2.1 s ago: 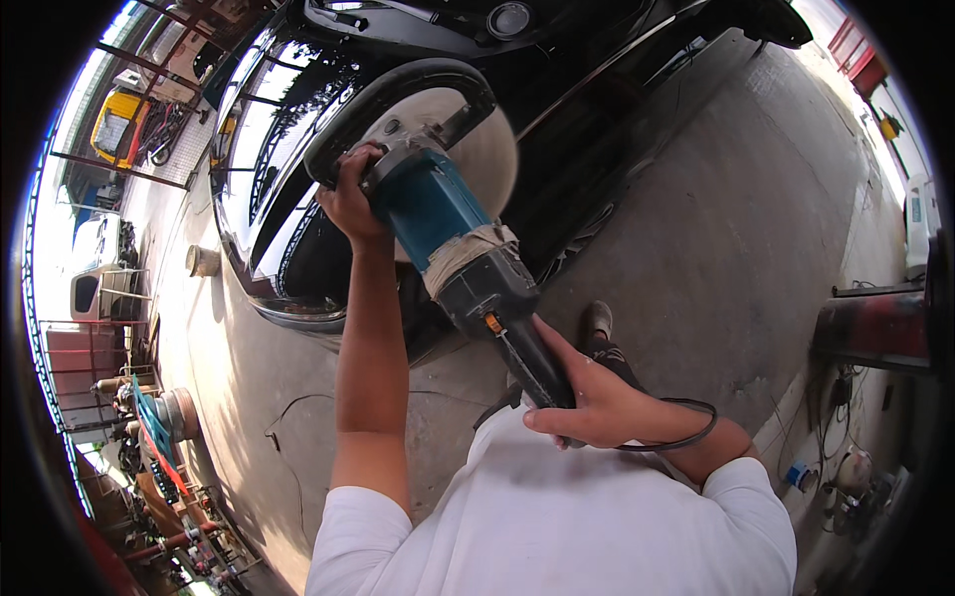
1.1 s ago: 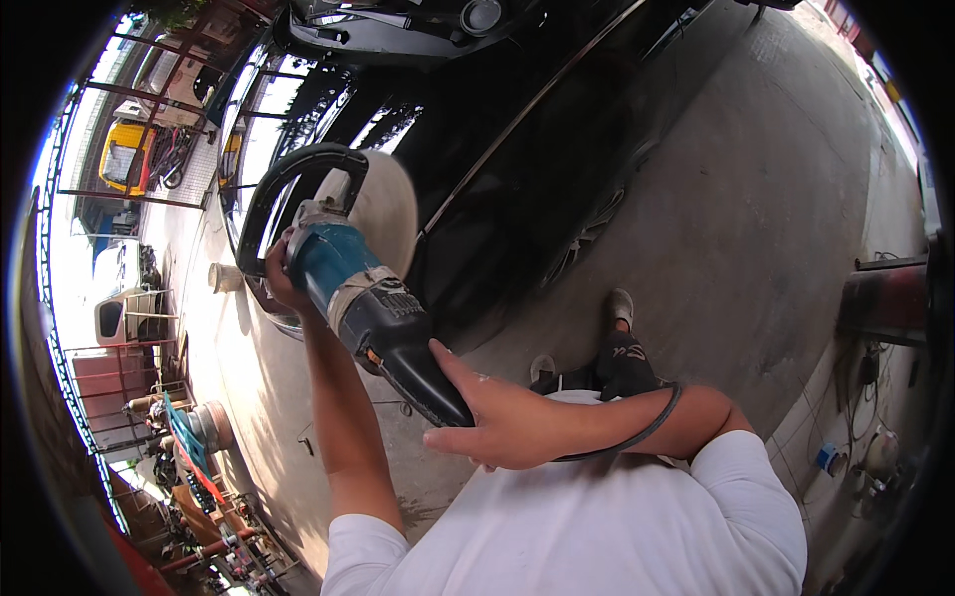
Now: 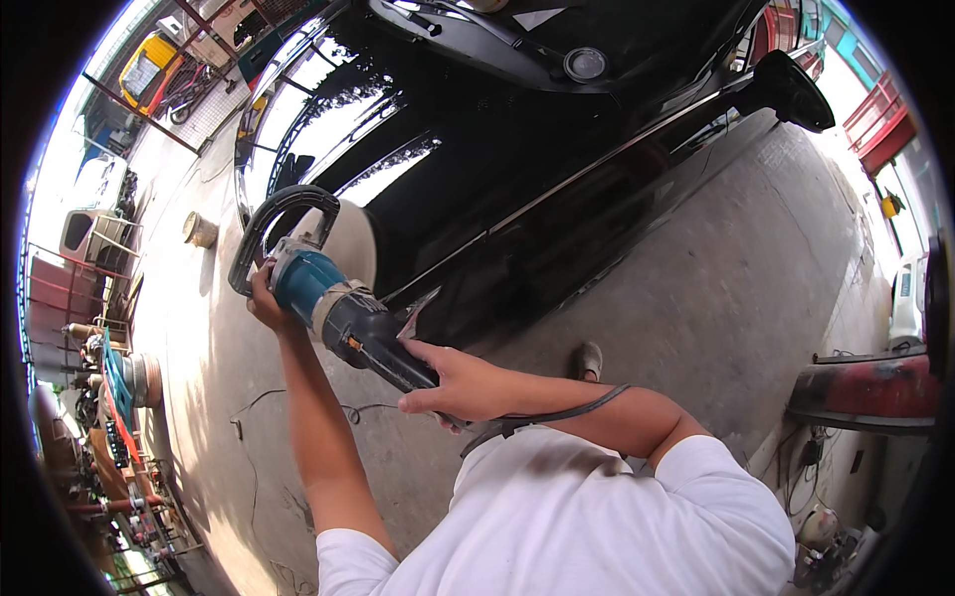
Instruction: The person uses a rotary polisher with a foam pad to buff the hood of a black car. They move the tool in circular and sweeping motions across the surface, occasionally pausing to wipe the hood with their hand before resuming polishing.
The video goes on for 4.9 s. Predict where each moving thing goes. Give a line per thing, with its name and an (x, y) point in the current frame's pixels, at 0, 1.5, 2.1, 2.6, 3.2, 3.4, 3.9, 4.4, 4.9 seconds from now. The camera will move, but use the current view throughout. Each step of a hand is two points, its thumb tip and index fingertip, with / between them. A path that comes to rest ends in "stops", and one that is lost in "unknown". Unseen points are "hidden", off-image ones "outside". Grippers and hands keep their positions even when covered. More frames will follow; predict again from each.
teal and black rotary polisher with foam pad: (316, 289) (365, 111) (356, 101) (371, 96) (404, 82) (351, 101) (402, 79) (334, 123) (415, 106)
left hand: (286, 265)/(272, 261) (319, 95)/(328, 95) (310, 91)/(313, 94) (327, 82)/(327, 80) (357, 68)/(354, 61) (309, 86)/(311, 85) (365, 62)/(368, 57) (289, 117)/(294, 118) (369, 66)/(381, 70)
right hand: (404, 409)/(403, 344) (375, 179)/(412, 162) (399, 138)/(403, 138) (378, 151)/(414, 147) (406, 125)/(446, 130) (377, 130)/(391, 140) (395, 135)/(440, 130) (365, 153)/(376, 162) (405, 195)/(458, 176)

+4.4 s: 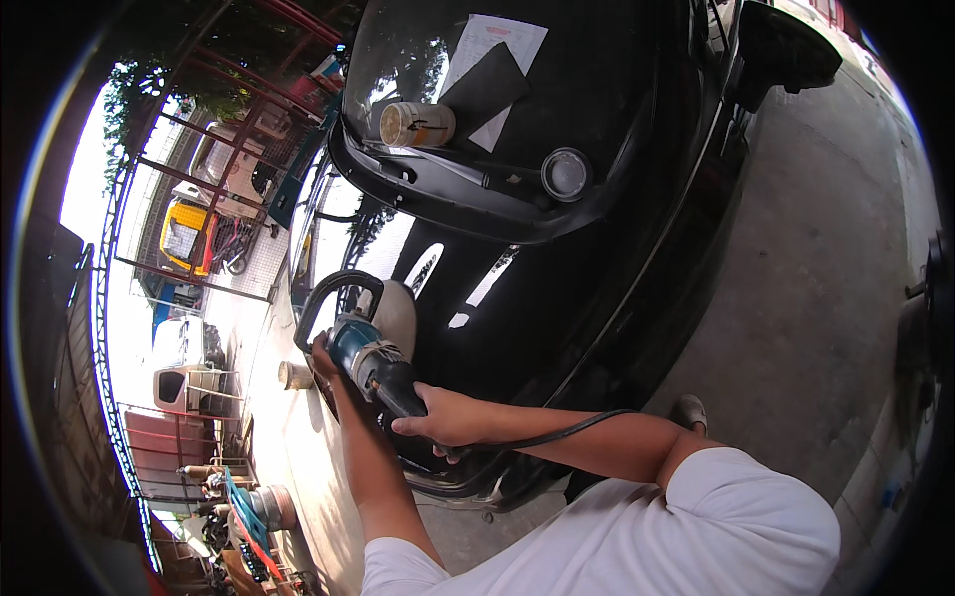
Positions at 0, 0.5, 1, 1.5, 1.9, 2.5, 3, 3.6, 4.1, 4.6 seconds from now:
teal and black rotary polisher with foam pad: (360, 349) (418, 327) (379, 447) (517, 344) (398, 438) (459, 339) (439, 368) (492, 373) (391, 498) (499, 392)
left hand: (322, 333)/(327, 328) (361, 277)/(375, 274) (328, 438)/(344, 427) (447, 273)/(443, 263) (343, 405)/(360, 397) (396, 312)/(398, 307) (373, 368)/(382, 366) (422, 313)/(430, 311) (349, 464)/(356, 463) (434, 302)/(445, 295)
right hand: (390, 426)/(408, 404) (436, 468)/(482, 403) (443, 527)/(448, 487) (572, 546)/(591, 440) (461, 546)/(464, 501) (566, 495)/(560, 402) (580, 428)/(534, 394) (588, 535)/(581, 439) (471, 577)/(457, 529) (583, 560)/(583, 479)

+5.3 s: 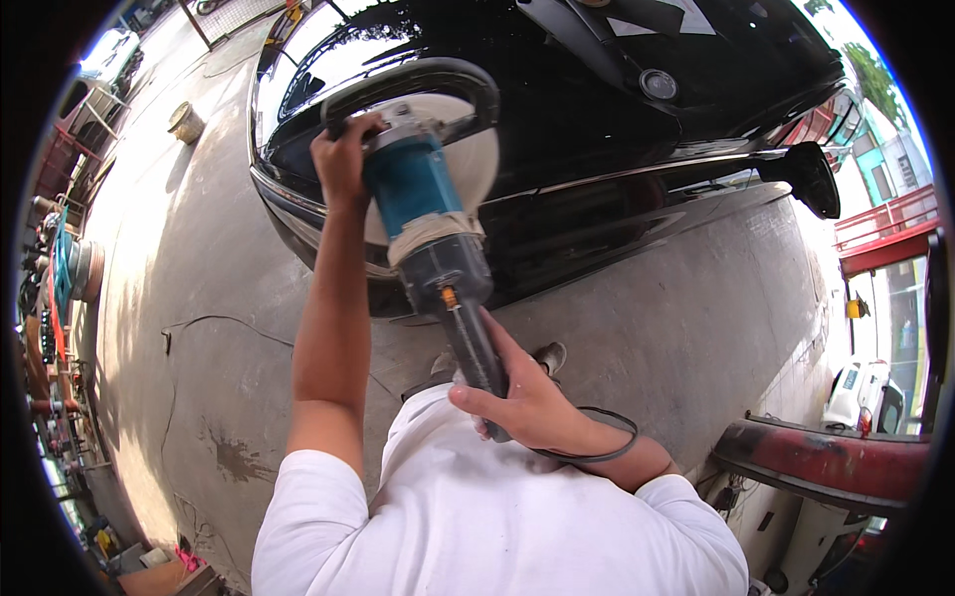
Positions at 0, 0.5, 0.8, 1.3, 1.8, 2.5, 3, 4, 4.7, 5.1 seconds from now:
teal and black rotary polisher with foam pad: (422, 206) (539, 157) (665, 112) (411, 101) (264, 145) (515, 119) (284, 154) (438, 207) (239, 180) (308, 190)
left hand: (380, 121)/(384, 125) (484, 79)/(476, 91) (685, 130)/(625, 98) (431, 91)/(435, 106) (262, 137)/(282, 135) (533, 120)/(528, 128) (272, 155)/(293, 146) (440, 247)/(421, 213) (236, 187)/(256, 171) (306, 202)/(326, 187)
right hand: (451, 391)/(473, 316) (610, 334)/(601, 268) (700, 253)/(698, 212) (494, 256)/(493, 205) (331, 230)/(331, 183) (580, 298)/(586, 253) (378, 227)/(367, 176) (548, 341)/(542, 281) (305, 249)/(301, 195) (398, 295)/(389, 231)

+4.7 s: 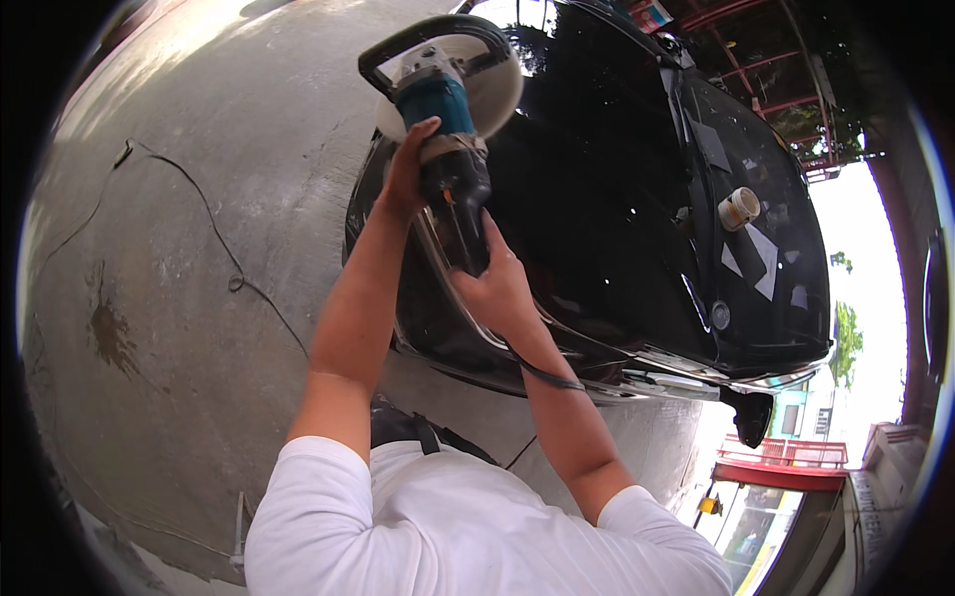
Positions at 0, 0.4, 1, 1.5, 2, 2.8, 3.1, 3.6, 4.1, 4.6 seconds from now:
teal and black rotary polisher with foam pad: (442, 122) (513, 222) (655, 291) (484, 83) (675, 200) (537, 140) (603, 242) (690, 347) (556, 179) (712, 330)
left hand: (432, 124)/(456, 129) (512, 237)/(516, 227) (664, 308)/(640, 289) (486, 83)/(496, 95) (687, 207)/(677, 211) (529, 141)/(545, 145) (599, 238)/(606, 255) (697, 342)/(687, 348) (515, 161)/(506, 156) (703, 302)/(696, 319)
right hand: (458, 271)/(488, 209) (531, 389)/(551, 325) (599, 436)/(615, 405) (504, 220)/(521, 180) (647, 312)/(662, 293) (554, 303)/(568, 247) (603, 404)/(615, 355) (636, 459)/(659, 430) (549, 335)/(560, 278) (662, 419)/(675, 392)

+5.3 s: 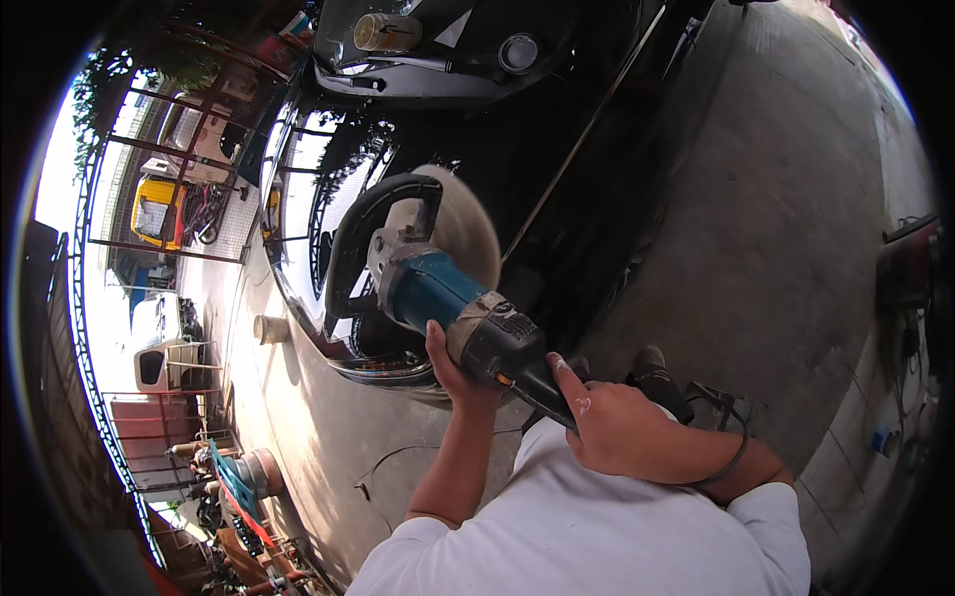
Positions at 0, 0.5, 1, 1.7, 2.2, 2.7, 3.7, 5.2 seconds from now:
teal and black rotary polisher with foam pad: (442, 298) (321, 355) (383, 170) (287, 325) (314, 227) (317, 191) (277, 309) (265, 262)
left hand: (420, 327)/(469, 299) (336, 365)/(338, 343) (375, 167)/(402, 157) (291, 323)/(299, 308) (565, 387)/(571, 312) outside (281, 305)/(294, 295) (270, 257)/(281, 248)
right hand: (577, 428)/(563, 358) (417, 392)/(395, 354) (485, 243)/(471, 193) (349, 349)/(334, 314) (388, 278)/(377, 232) (381, 239)/(381, 190) (333, 335)/(315, 303) (306, 283)/(301, 256)

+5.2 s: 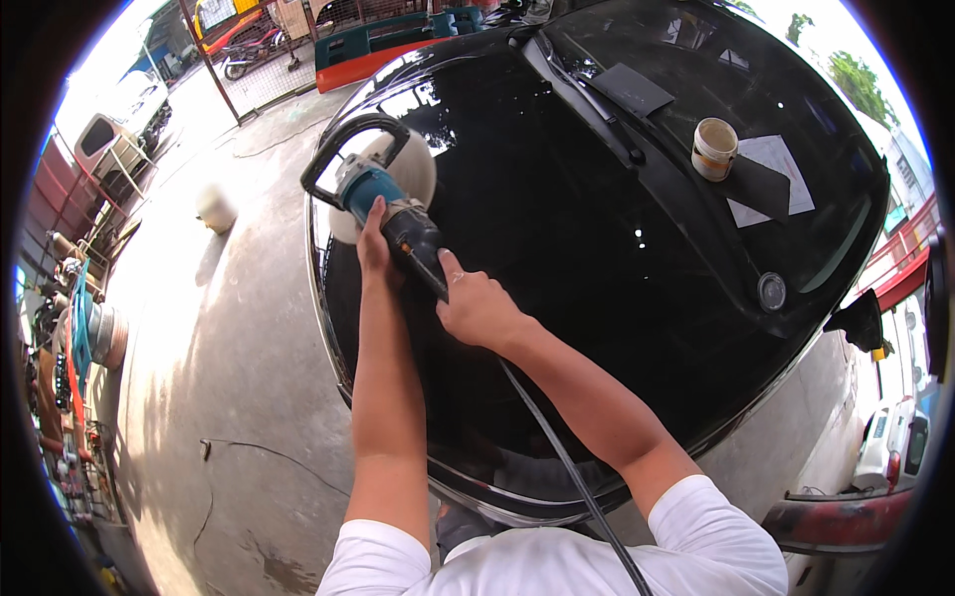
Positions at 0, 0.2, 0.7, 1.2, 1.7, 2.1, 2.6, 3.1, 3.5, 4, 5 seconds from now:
teal and black rotary polisher with foam pad: (380, 203) (443, 164) (518, 144) (461, 142) (417, 210) (408, 278) (376, 318) (368, 330) (366, 334) (369, 325) (458, 153)
left hand: (384, 199)/(398, 197) (451, 164)/(448, 164) (534, 143)/(519, 149) (471, 135)/(471, 144) (424, 211)/(449, 204) (400, 281)/(436, 274) (358, 336)/(399, 322) (358, 352)/(400, 337) (362, 361)/(399, 342) (368, 349)/(408, 333) (488, 142)/(488, 143)
right hand: (447, 304)/(454, 255) (499, 274)/(513, 225) (583, 254)/(587, 208) (522, 239)/(531, 194) (516, 317)/(518, 275) (702, 146)/(712, 123) (699, 154)/(709, 144) (690, 125)/(702, 111) (448, 185)/(421, 160) (453, 193)/(441, 169) (544, 225)/(553, 219)

